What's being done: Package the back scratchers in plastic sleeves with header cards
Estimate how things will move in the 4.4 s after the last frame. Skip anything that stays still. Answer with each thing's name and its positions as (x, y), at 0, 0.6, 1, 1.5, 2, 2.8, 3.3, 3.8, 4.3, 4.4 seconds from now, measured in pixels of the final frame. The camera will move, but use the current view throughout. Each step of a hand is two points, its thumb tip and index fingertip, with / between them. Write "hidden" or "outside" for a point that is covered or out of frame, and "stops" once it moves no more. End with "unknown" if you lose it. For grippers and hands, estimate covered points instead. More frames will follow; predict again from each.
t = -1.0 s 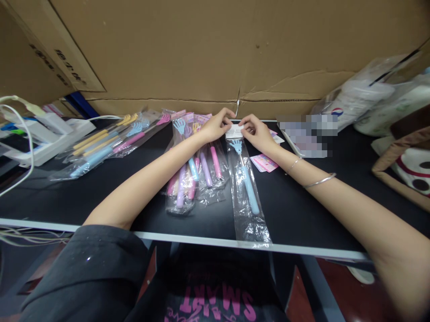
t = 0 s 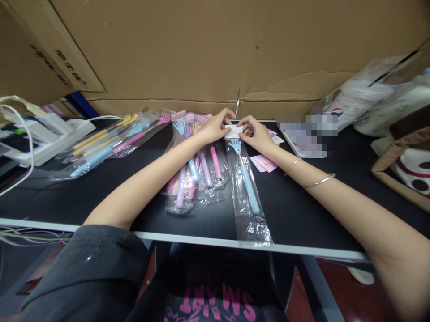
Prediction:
blue back scratcher in clear sleeve with header card: (247, 181) (248, 183) (248, 183) (248, 180) (247, 180) (254, 179) (268, 177) (277, 182) (277, 186) (276, 186)
left hand: (227, 131)/(235, 118) (230, 134)/(237, 124) (230, 135)/(239, 123) (226, 132)/(239, 122) (226, 132)/(239, 123) (226, 126)/(239, 116) (233, 126)/(240, 118) (239, 129)/(241, 128) (234, 126)/(234, 128) (234, 125)/(234, 127)
right hand: (235, 136)/(239, 127) (235, 136)/(241, 128) (235, 135)/(242, 128) (236, 135)/(240, 127) (238, 135)/(240, 127) (237, 132)/(243, 126) (234, 131)/(243, 129) (232, 133)/(240, 130) (236, 125)/(241, 129) (239, 121)/(242, 131)

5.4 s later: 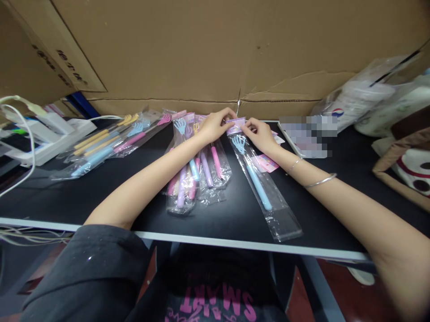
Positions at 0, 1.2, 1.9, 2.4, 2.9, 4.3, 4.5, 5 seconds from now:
blue back scratcher in clear sleeve with header card: (255, 178) (243, 177) stops

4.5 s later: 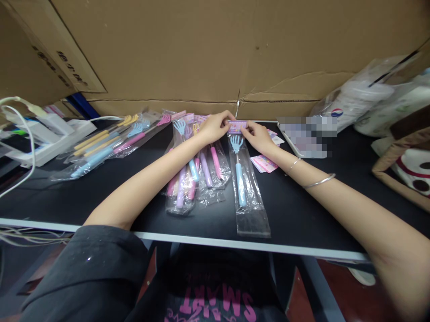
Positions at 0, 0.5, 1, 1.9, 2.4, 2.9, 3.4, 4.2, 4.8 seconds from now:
blue back scratcher in clear sleeve with header card: (243, 177) (243, 178) (243, 178) (243, 178) (241, 180) (210, 170) (200, 158) stops
left hand: (227, 126)/(233, 122) (228, 126)/(233, 122) (228, 126)/(232, 122) (232, 125)/(232, 124) (227, 118)/(228, 116) (205, 107)/(207, 107) (188, 107)/(188, 106) (193, 102)/(194, 99) (140, 139)/(139, 140)
right hand: (238, 129)/(242, 134) (240, 129)/(241, 133) (240, 129)/(242, 134) (239, 127)/(243, 133) (239, 125)/(241, 132) (238, 124)/(240, 134) (239, 129)/(238, 137) (235, 136)/(234, 142) (236, 137)/(235, 141)

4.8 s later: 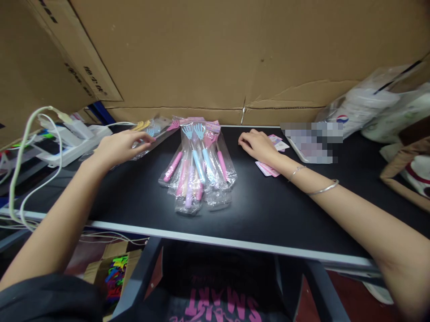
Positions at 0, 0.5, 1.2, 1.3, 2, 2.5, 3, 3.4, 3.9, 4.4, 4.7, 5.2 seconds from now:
blue back scratcher in clear sleeve: (152, 132) (127, 148) (127, 146) (128, 145) (196, 126) (242, 148) (243, 158) (247, 163) (246, 181) (246, 181) (245, 178) (240, 175)
left hand: (152, 144)/(150, 144) (137, 154)/(134, 148) (129, 150)/(123, 149) (127, 147)/(122, 146) (198, 123)/(198, 117) (244, 138)/(247, 126) (245, 151)/(245, 144) (244, 158)/(248, 155) (243, 154)/(250, 158) (234, 146)/(239, 140) (233, 147)/(234, 142) (235, 150)/(238, 141)
right hand: (242, 142)/(240, 146) (243, 143)/(240, 146) (242, 143)/(239, 146) (243, 143)/(239, 146) (243, 144)/(238, 146) (246, 141)/(241, 139) (251, 137)/(247, 138) (254, 135)/(249, 137) (251, 136)/(248, 137) (252, 135)/(249, 133) (249, 133)/(250, 130) (249, 126)/(247, 127)

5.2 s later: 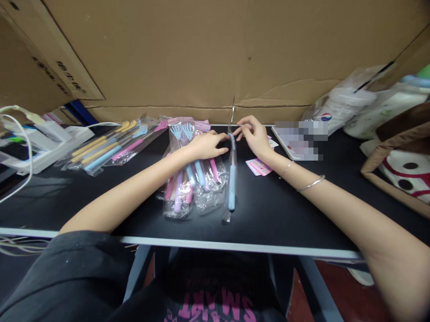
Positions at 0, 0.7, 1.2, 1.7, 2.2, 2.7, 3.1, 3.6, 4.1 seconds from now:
blue back scratcher in clear sleeve: (232, 174) (231, 177) (240, 184) stops
left hand: (226, 149)/(228, 139) (223, 142)/(225, 139) (235, 157)/(234, 147) (224, 141)/(226, 138) (226, 136)/(226, 133) (230, 122)/(227, 128) (231, 121)/(230, 129) (231, 130)/(236, 125) (229, 129)/(235, 124)
right hand: (239, 125)/(237, 125) (234, 137)/(229, 137) (238, 136)/(233, 136) (237, 139)/(231, 141) (236, 139)/(230, 142) (238, 135)/(231, 133) (241, 131)/(236, 124) (240, 129)/(239, 126) (251, 128)/(253, 131)

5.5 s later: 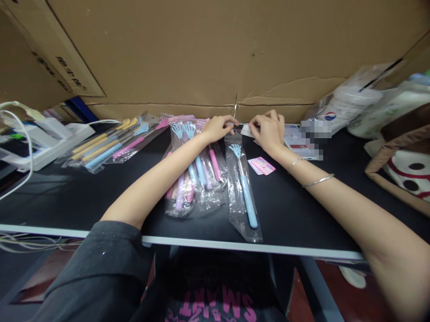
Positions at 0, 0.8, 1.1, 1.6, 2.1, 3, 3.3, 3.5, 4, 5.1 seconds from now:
pink and white header card: (248, 131) (246, 124) (249, 125) (243, 126) (242, 125) (241, 124) (243, 122) (245, 120) (244, 122) (241, 127)
right hand: (249, 121)/(248, 125) (246, 122)/(251, 121) (243, 129)/(248, 126) (246, 130)/(243, 128) (245, 124)/(245, 125) (237, 130)/(245, 127) (242, 126)/(247, 123) (246, 124)/(249, 120) (244, 122)/(245, 120) (243, 124)/(236, 118)

